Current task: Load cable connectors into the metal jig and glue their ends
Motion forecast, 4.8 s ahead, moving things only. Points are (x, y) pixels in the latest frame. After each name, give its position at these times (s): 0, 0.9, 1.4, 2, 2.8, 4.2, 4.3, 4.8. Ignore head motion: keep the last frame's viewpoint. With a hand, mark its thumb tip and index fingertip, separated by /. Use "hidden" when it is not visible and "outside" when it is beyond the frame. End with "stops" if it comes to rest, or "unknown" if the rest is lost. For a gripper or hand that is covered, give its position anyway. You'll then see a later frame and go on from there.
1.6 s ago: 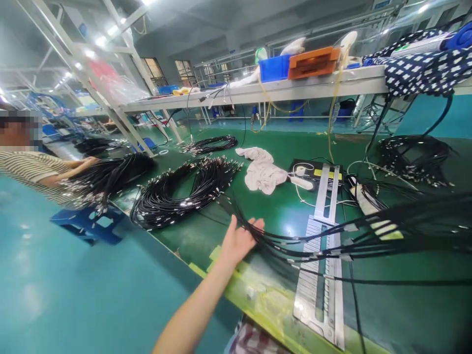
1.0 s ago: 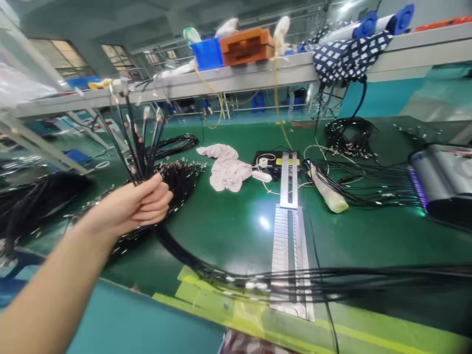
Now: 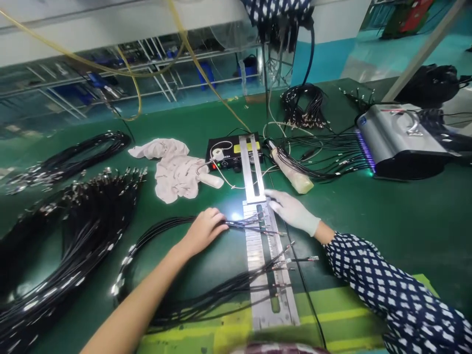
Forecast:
bundle of black cables with metal connectors: (122, 280) (154, 238) (161, 233) (157, 237) (162, 233) (161, 234) (158, 239) (144, 255)
left hand: (229, 224)/(228, 224) (243, 221)/(247, 222) (237, 213)/(250, 211) (234, 216)/(246, 212) (226, 207)/(229, 206) (236, 219)/(247, 215) (236, 222)/(246, 216) (224, 251)/(224, 257)
right hand: (271, 200)/(263, 193) (278, 196)/(272, 189) (275, 199)/(269, 193) (274, 200)/(267, 195) (280, 208)/(273, 202) (279, 208)/(273, 204) stops

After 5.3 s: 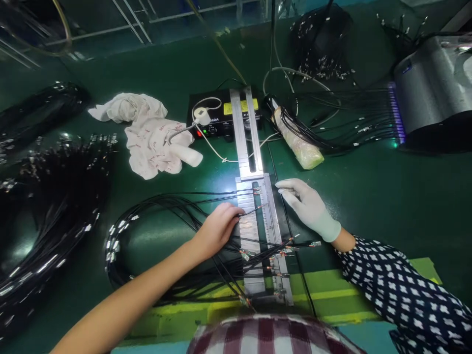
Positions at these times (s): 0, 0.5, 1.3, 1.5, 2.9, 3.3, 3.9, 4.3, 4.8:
bundle of black cables with metal connectors: (114, 244) (124, 232) (128, 228) (128, 227) (126, 233) (130, 228) (132, 227) (125, 236) (97, 268)
left hand: (238, 217)/(245, 216) (231, 202)/(234, 198) (230, 202)/(240, 198) (230, 203)/(241, 200) (229, 206)/(242, 203) (228, 203)/(243, 203) (231, 204)/(245, 203) (231, 214)/(244, 203) (218, 245)/(223, 243)
right hand: (283, 192)/(276, 186) (283, 192)/(276, 185) (283, 192)/(276, 186) (282, 191)/(275, 186) (282, 193)/(275, 189) (282, 193)/(276, 190) (282, 194)/(274, 190) (281, 191)/(273, 189) (294, 251)/(283, 234)

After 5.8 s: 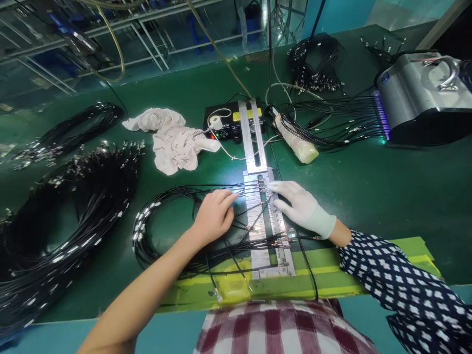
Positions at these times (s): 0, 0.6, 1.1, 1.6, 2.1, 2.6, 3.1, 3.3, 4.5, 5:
bundle of black cables with metal connectors: (140, 226) (150, 213) (155, 210) (147, 219) (146, 220) (152, 213) (157, 208) (158, 208) (167, 201) (146, 222)
left hand: (230, 206)/(239, 197) (239, 185)/(245, 185) (241, 187)/(250, 185) (242, 197)/(247, 189) (240, 210)/(244, 211) (230, 194)/(246, 194) (230, 198)/(248, 195) (231, 198)/(249, 196) (235, 202)/(248, 198) (236, 222)/(243, 218)
right hand: (276, 200)/(267, 189) (293, 196)/(286, 198) (291, 198)/(285, 200) (291, 197)/(284, 199) (290, 198)/(284, 199) (290, 198)/(283, 199) (289, 198)/(283, 200) (289, 198)/(283, 200) (288, 198)/(282, 200) (288, 252)/(282, 251)

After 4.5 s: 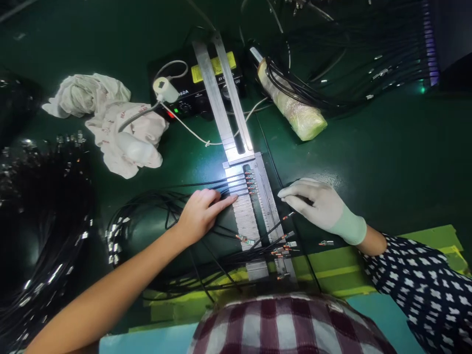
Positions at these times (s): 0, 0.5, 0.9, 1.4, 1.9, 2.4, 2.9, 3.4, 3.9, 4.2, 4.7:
bundle of black cables with metal connectors: (115, 236) (83, 282) (86, 269) (98, 253) (105, 247) (92, 264) (94, 260) (100, 254) (101, 254) (88, 274) (92, 268)
left hand: (219, 206)/(235, 197) (222, 234)/(232, 226) (222, 217)/(233, 212) (235, 210)/(246, 200) (227, 210)/(240, 203) (228, 238)/(234, 226) (229, 214)/(243, 207) (234, 215)/(249, 206) (229, 219)/(245, 206) (230, 240)/(243, 223) (231, 225)/(236, 224)
right hand: (286, 196)/(278, 198) (290, 274)/(282, 271) (287, 177)/(279, 178) (281, 177)/(273, 178) (281, 177)/(274, 179) (284, 196)/(277, 196) (282, 193)/(276, 195) (281, 193)/(275, 195) (281, 192)/(275, 194) (282, 202)/(275, 203) (281, 203)/(272, 203)

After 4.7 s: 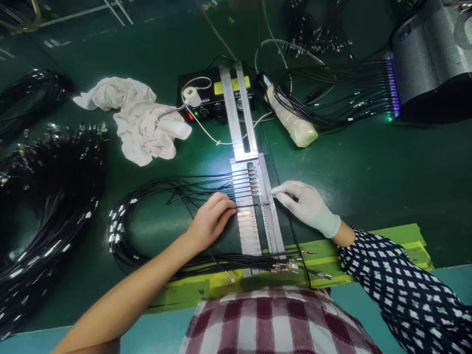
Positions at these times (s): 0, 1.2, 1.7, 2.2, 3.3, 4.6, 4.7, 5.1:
bundle of black cables with metal connectors: (117, 222) (125, 213) (121, 220) (98, 238) (112, 222) (130, 209) stops
left hand: (233, 209)/(238, 208) (225, 206)/(239, 200) (226, 213)/(241, 200) (199, 246)/(202, 247) (234, 216)/(242, 208) (238, 209)/(244, 205) stops
right hand: (278, 194)/(271, 195) (276, 193)/(271, 195) (276, 192)/(271, 194) (277, 193)/(273, 193) (278, 196)/(272, 198) (278, 202)/(267, 199) (277, 203)/(266, 200) (282, 206)/(263, 202)

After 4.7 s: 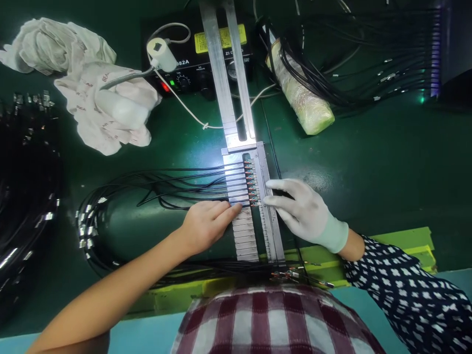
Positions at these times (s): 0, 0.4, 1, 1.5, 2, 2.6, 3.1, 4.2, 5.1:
bundle of black cables with metal connectors: (87, 222) (91, 220) (85, 222) (63, 243) (45, 276) outside (26, 227) (47, 202) (40, 218)
left hand: (232, 213)/(240, 208) (231, 213)/(241, 208) (223, 223)/(240, 207) (242, 230)/(249, 200) (233, 244)/(234, 210) (170, 254)/(171, 241) (153, 235)/(162, 225) (220, 206)/(238, 198) (224, 244)/(227, 238)
right hand: (279, 206)/(265, 202) (283, 207)/(262, 204) (283, 200)/(265, 193) (264, 196)/(264, 193) (271, 190)/(270, 175) (254, 265)/(243, 241) (280, 211)/(271, 198) (283, 192)/(276, 188) (281, 202)/(263, 196)

